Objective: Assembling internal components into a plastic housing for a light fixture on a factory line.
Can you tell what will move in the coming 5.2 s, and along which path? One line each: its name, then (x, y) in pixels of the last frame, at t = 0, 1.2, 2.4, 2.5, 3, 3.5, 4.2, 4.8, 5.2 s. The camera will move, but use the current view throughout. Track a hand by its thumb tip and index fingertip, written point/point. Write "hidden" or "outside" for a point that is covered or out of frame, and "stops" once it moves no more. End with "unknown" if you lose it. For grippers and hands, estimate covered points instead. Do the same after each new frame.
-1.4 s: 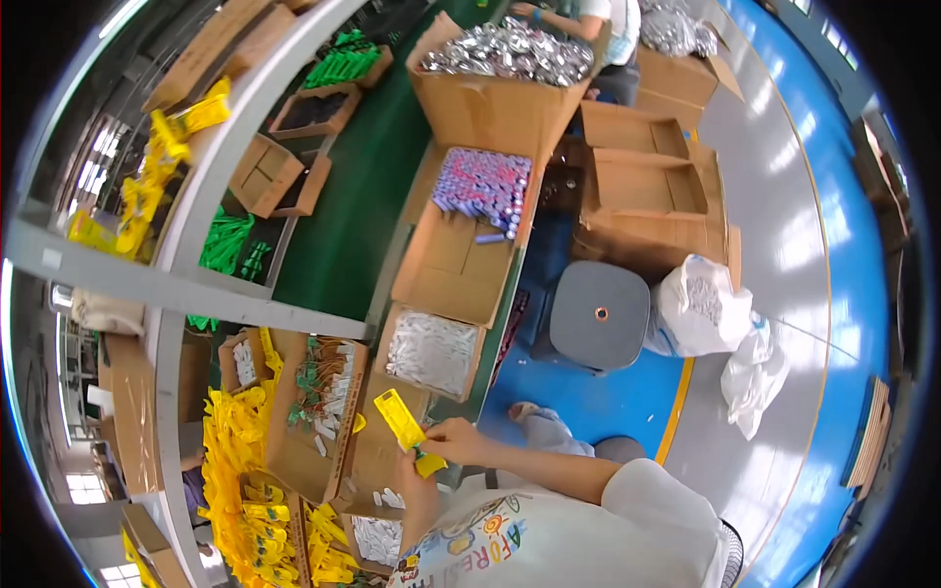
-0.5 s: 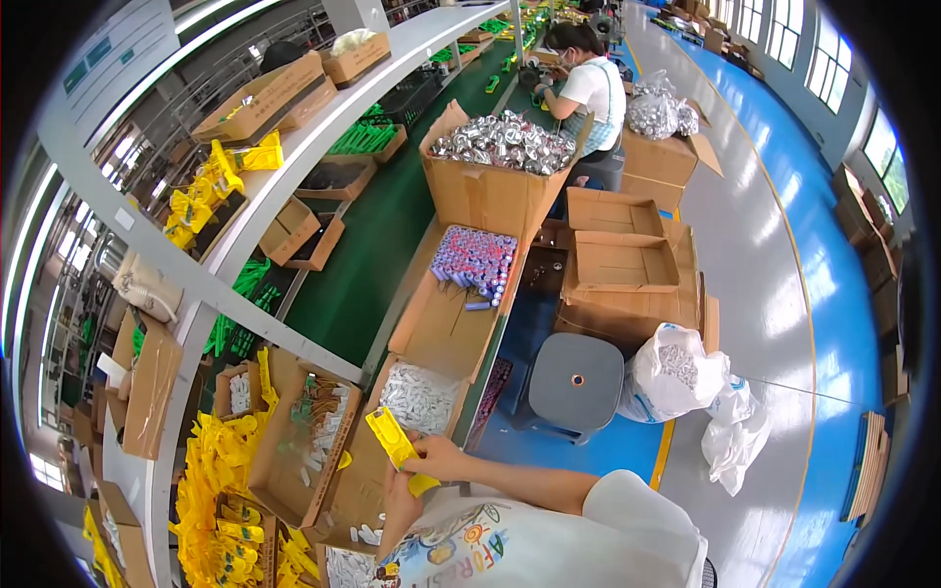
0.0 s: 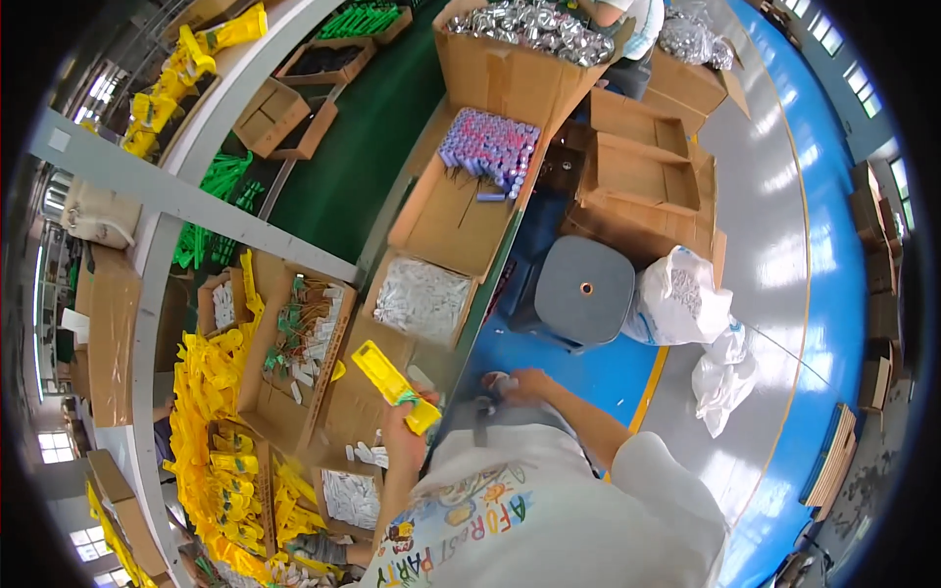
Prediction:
yellow plastic housing: (394, 387) (453, 392) (457, 356) (457, 373) (459, 436) (457, 398) (426, 360) (392, 371) (377, 380)
gray plastic stool: (585, 290) (586, 295) (574, 347) (575, 356) hidden hidden hidden hidden hidden
left hand: (407, 402)/(403, 379) (466, 392)/(451, 376) (466, 370)/(452, 357) (467, 379)/(455, 367) (463, 437)/(457, 424) (471, 396)/(454, 383) (439, 362)/(426, 362) (411, 368)/(396, 371) (400, 372)/(387, 378)
right hand: (504, 382)/(512, 377) (577, 279)/(596, 243) (576, 385)/(571, 348) (573, 372)/(568, 338) (553, 363)/(543, 343) (571, 308)/(574, 302) (551, 316)/(560, 314) (470, 425)/(461, 420) (460, 407)/(456, 400)

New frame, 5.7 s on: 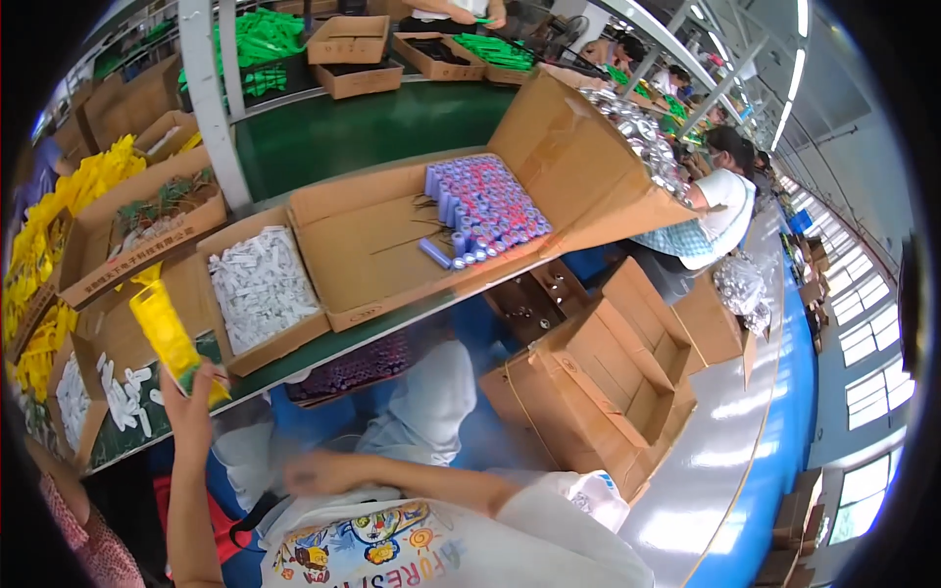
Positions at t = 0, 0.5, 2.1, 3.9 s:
yellow plastic housing: (175, 343) (246, 308) (235, 275) (318, 205)
left hand: (204, 358)/(192, 343) (250, 329)/(267, 299) (256, 292)/(246, 279) (338, 229)/(329, 203)
right hand: (296, 488)/(297, 487) (304, 302)/(300, 290) (250, 200)/(243, 181) (476, 360)/(472, 367)

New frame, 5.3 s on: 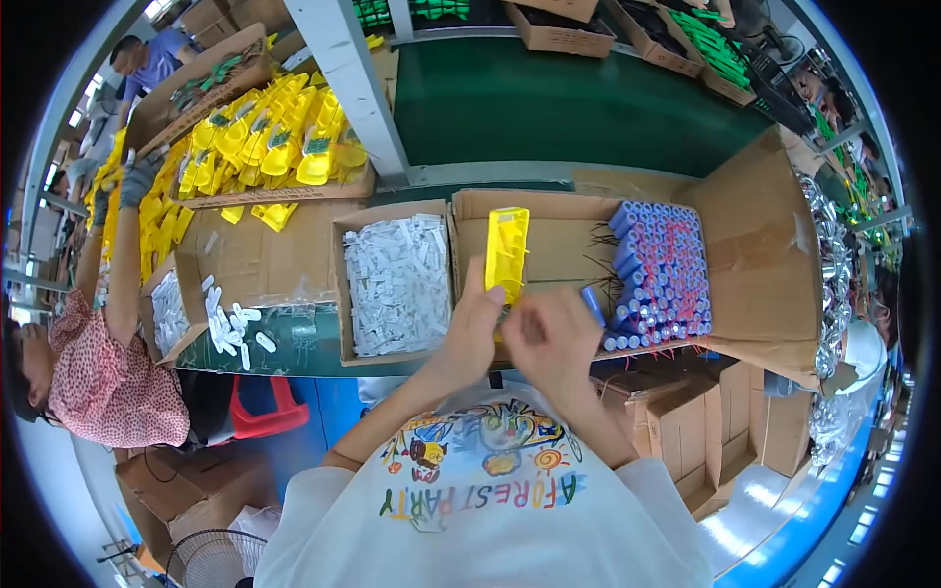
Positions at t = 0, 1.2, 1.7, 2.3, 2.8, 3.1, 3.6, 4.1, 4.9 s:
yellow plastic housing: (504, 269) (456, 298) (356, 320) (440, 302) (446, 303) (446, 304) (510, 270) (611, 119) (611, 119)
yellow plastic housing: (321, 140) (321, 140) (321, 140) (321, 140) (321, 140) (321, 140) (321, 140) (321, 140) (274, 162)
purple battery cell: (593, 304) (447, 274) (344, 303) (431, 277) (447, 287) (445, 289) (508, 240) (610, 111) (610, 111)
cardboard tray of yellow housings: (272, 150) (272, 150) (272, 150) (272, 150) (272, 150) (272, 150) (272, 150) (271, 164) (248, 195)
small white plastic piece: hidden hidden (420, 267) (424, 236) (432, 253) (431, 260) hidden hidden hidden
left hand: (497, 283)/(505, 257) (450, 324)/(457, 282) (344, 322)/(362, 291) (437, 298)/(438, 272) (447, 307)/(437, 273) (449, 314)/(439, 277) (450, 292)/(454, 249) (281, 181)/(299, 188) (255, 220)/(273, 206)
right hand: (519, 307)/(529, 311) (473, 316)/(437, 290) (423, 272)/(421, 264) (440, 239)/(431, 218) (441, 250)/(454, 253) (438, 251)/(465, 255) (494, 190)/(485, 192) (599, 66)/(601, 63) (490, 308)/(470, 290)

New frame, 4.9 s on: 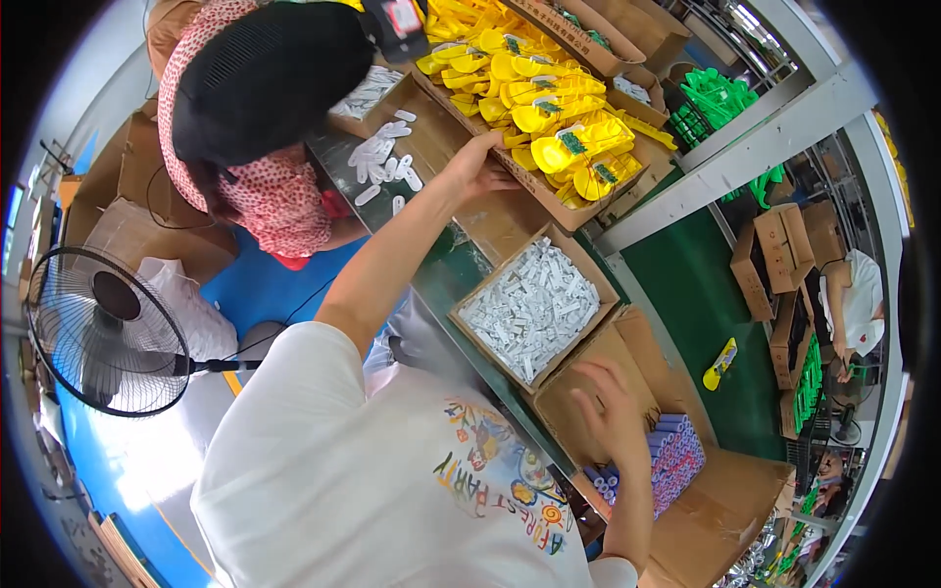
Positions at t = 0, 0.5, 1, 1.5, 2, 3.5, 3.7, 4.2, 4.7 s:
yellow plastic housing: (581, 143) (557, 178) (496, 159) (490, 184) (490, 188) (615, 363) (602, 360) (583, 356) (601, 384)
cardboard tray of yellow housings: (529, 125) (507, 155) (452, 142) (450, 168) (447, 162) (466, 162) stops
left hand: (506, 140)/(517, 145) (468, 179)/(483, 177) (409, 161)/(424, 160) (411, 201)/(425, 197) (413, 174)/(419, 200) (587, 375)/(605, 359) (571, 370)/(591, 349) (556, 377)/(578, 359) (582, 401)/(603, 380)
right hand: (577, 393)/(581, 370) (506, 377)/(517, 365) (501, 377)/(515, 377) (492, 377)/(510, 378) (503, 159)/(523, 148) (595, 384)/(602, 386) (565, 401)/(573, 401) (656, 443)/(656, 437) (666, 410)/(655, 409)

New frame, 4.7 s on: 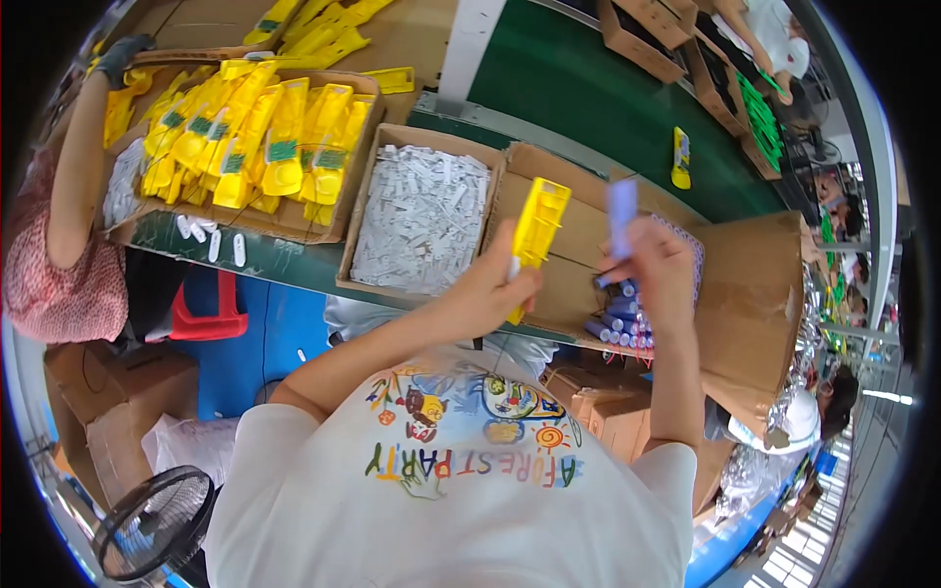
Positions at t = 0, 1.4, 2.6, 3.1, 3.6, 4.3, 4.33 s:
yellow plastic housing: (534, 245) (434, 260) (676, 162) (650, 144) stops
yellow plastic housing: (287, 137) (287, 137) (256, 127) (356, 112) (469, 207) (502, 248) (507, 251)
purple battery cell: (622, 218) (437, 230) (679, 152) (652, 135) stops
left hand: (529, 274)/(536, 238) (462, 248)/(460, 234) (252, 143)/(229, 117) (349, 161)/(310, 127) (483, 250)/(481, 195) (507, 265)/(511, 237) (508, 268)/(512, 241)
right hand: (625, 228)/(613, 233) (466, 182)/(460, 158) (685, 133)/(684, 126) (465, 196)/(457, 154) (517, 214)/(504, 205) (610, 271)/(600, 255) (606, 262)/(600, 245)

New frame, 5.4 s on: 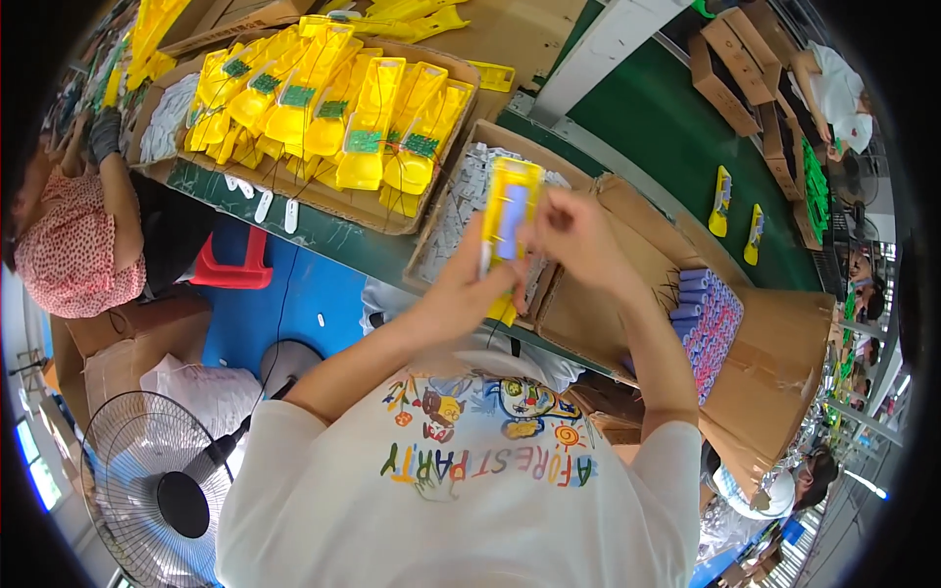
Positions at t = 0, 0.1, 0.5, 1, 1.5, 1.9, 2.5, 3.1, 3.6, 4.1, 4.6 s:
yellow plastic housing: (507, 238) (464, 232) (456, 240) (469, 252) (509, 255) (708, 155) (719, 195) stops
yellow plastic housing: (369, 125) (369, 125) (369, 125) (369, 125) (369, 125) (367, 107) (502, 189) (554, 230) (567, 246) (576, 277) (561, 272)
purple battery cell: (512, 220) (465, 206) (453, 215) (468, 227) (519, 234) (716, 148) (722, 186) stops
small white plastic piece: hidden hidden (505, 168) (504, 166) (522, 188) hidden hidden hidden hidden hidden hidden
left hand: (520, 270)/(518, 222) (483, 248)/(476, 214) (455, 239)/(463, 217) (475, 240)/(479, 220) (527, 265)/(523, 235) (382, 127)/(365, 96) (527, 215)/(521, 169) (546, 269)/(558, 211) (567, 262)/(576, 223) (571, 300)/(583, 272) (568, 301)/(577, 274)
right hand: (517, 229)/(536, 225) (496, 199)/(513, 185) (501, 175)/(510, 167) (513, 175)/(513, 167) (537, 193)/(555, 206) (730, 132)/(730, 132) (578, 282)/(571, 257) (580, 250)/(599, 234) (576, 273)/(592, 273) (626, 308)/(639, 293) (632, 310)/(650, 308)

